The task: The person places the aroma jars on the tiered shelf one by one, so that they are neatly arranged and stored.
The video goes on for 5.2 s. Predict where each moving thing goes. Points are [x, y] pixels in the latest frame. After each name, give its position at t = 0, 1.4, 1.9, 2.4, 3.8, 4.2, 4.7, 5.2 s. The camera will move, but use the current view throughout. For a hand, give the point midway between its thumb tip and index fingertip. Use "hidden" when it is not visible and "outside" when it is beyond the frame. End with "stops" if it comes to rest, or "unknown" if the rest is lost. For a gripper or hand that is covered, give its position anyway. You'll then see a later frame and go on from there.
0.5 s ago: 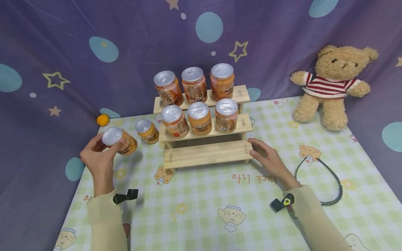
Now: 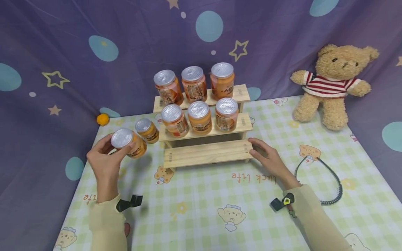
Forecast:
orange aroma jar with silver lid: [129, 143] [175, 147] [192, 148] [208, 148] [218, 145] stops
left hand: [121, 139] [169, 143] [187, 145] [205, 144] [213, 142] [204, 146] [185, 148] [162, 146]

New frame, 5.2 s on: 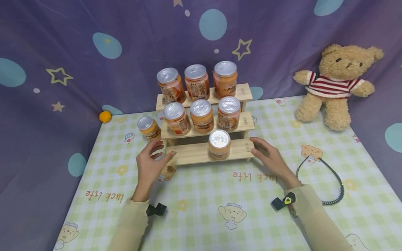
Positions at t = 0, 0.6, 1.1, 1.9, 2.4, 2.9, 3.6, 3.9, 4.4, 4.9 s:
orange aroma jar with silver lid: [150, 128] [150, 128] [150, 128] [149, 128] [150, 129] [147, 130] [141, 133] [139, 135] [139, 140] [150, 144]
left hand: [164, 144] [139, 133] [139, 128] [142, 124] [142, 124] [139, 125] [132, 127] [131, 130] [130, 137] [141, 140]

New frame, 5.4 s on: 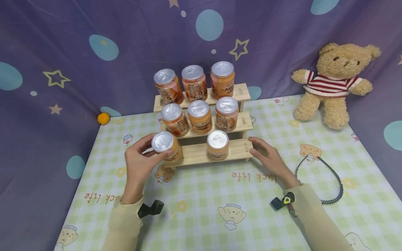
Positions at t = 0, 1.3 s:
orange aroma jar with silver lid: [167, 146] [191, 148]
left hand: [160, 143] [186, 143]

